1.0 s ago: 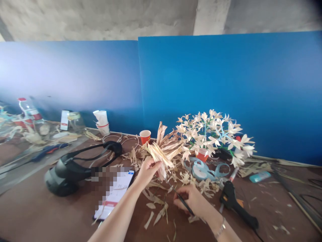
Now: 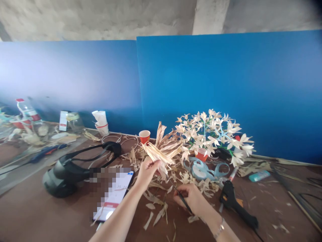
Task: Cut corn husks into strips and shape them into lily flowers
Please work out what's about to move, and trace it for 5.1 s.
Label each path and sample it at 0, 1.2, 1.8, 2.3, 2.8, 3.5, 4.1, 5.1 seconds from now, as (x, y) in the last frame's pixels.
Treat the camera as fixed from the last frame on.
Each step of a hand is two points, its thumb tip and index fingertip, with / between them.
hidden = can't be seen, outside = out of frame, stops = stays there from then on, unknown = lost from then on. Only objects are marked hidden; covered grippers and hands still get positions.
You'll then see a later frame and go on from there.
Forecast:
pale dried corn husk: (158, 155) (158, 157) (158, 155) (161, 156) (161, 156) (164, 159) (166, 163) (158, 156)
black-handled scissors: (182, 200) (181, 197) (180, 190) (181, 193) (181, 192) (180, 194) stops
left hand: (161, 161)/(162, 164) (164, 162)/(165, 164) (160, 160)/(160, 162) (163, 162)/(162, 162) (162, 163)/(162, 163) (165, 167)/(165, 167) (167, 168)/(167, 168) (160, 161)/(159, 161)
right hand: (174, 199)/(176, 202) (169, 197)/(172, 196) (174, 197)/(176, 198) (174, 199)/(176, 200) (175, 198)/(175, 198) (175, 201)/(175, 202) stops

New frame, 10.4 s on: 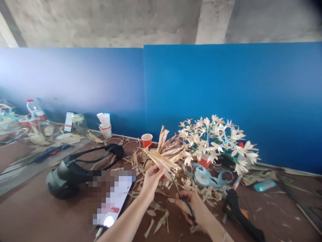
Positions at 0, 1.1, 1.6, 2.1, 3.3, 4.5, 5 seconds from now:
pale dried corn husk: (162, 161) (164, 161) (167, 164) (169, 166) (165, 163) (163, 162) (162, 162)
black-handled scissors: (181, 198) (181, 200) (183, 205) stops
right hand: (173, 200)/(178, 204) (174, 204)/(177, 208) (174, 207)/(177, 210) (175, 208)/(177, 210) (174, 212)/(175, 213) (173, 208)/(175, 208) (174, 207)/(176, 208)

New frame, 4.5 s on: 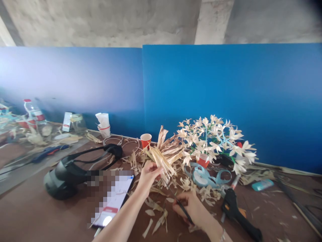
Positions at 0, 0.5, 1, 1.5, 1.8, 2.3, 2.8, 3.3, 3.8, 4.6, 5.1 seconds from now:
pale dried corn husk: (162, 162) (161, 162) (161, 162) (159, 164) (158, 164) (159, 164) (158, 160) (162, 163) (167, 167) (168, 169) (169, 170)
left hand: (164, 168)/(161, 169) (164, 168)/(161, 170) (165, 168)/(163, 169) (166, 168)/(164, 169) (167, 169)/(164, 170) (167, 169)/(165, 170) (161, 165)/(159, 164) (164, 169)/(163, 168) (168, 174)/(167, 174) (167, 175)/(168, 176) (169, 177)/(170, 180)

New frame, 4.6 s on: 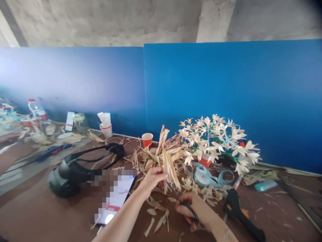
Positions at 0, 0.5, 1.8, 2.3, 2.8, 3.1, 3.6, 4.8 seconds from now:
pale dried corn husk: (170, 169) (171, 170) (162, 162) (157, 163) (155, 162) stops
black-handled scissors: (184, 204) (183, 203) (185, 207) (183, 203) (185, 207) (189, 207) (187, 210) (175, 201)
left hand: (169, 175)/(169, 175) (171, 177)/(171, 179) (161, 169)/(161, 170) (154, 168)/(154, 163) (171, 206)/(172, 197) (169, 196)/(171, 197) (168, 188)/(169, 189) (154, 165)/(159, 160)
right hand: (176, 209)/(177, 210) (176, 208)/(177, 210) (178, 209)/(182, 205) (181, 200)/(182, 196) (184, 205)/(185, 199) (186, 205)/(187, 199) (184, 211)/(188, 205) (178, 203)/(175, 207)

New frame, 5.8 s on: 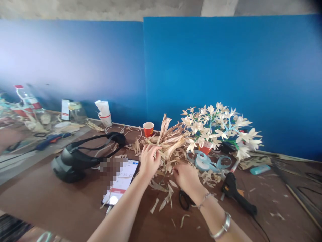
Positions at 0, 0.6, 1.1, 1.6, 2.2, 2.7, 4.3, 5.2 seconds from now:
pale dried corn husk: (157, 147) (157, 147) (156, 152) (154, 147) (150, 144) (149, 145) (163, 149) (152, 149)
black-handled scissors: (184, 195) (184, 195) (183, 190) (186, 187) (188, 188) (193, 182) (183, 164) (170, 173)
left hand: (157, 152)/(162, 150) (157, 152)/(162, 150) (150, 149)/(147, 145) (153, 151)/(148, 144) (157, 146)/(155, 151) (157, 146)/(155, 146) unknown
right hand: (176, 170)/(175, 174) (180, 174)/(178, 178) (190, 198)/(187, 189) (192, 193)/(186, 187) (191, 192)/(184, 180) (186, 189)/(181, 179) (173, 162)/(177, 156) (161, 173)/(163, 169)

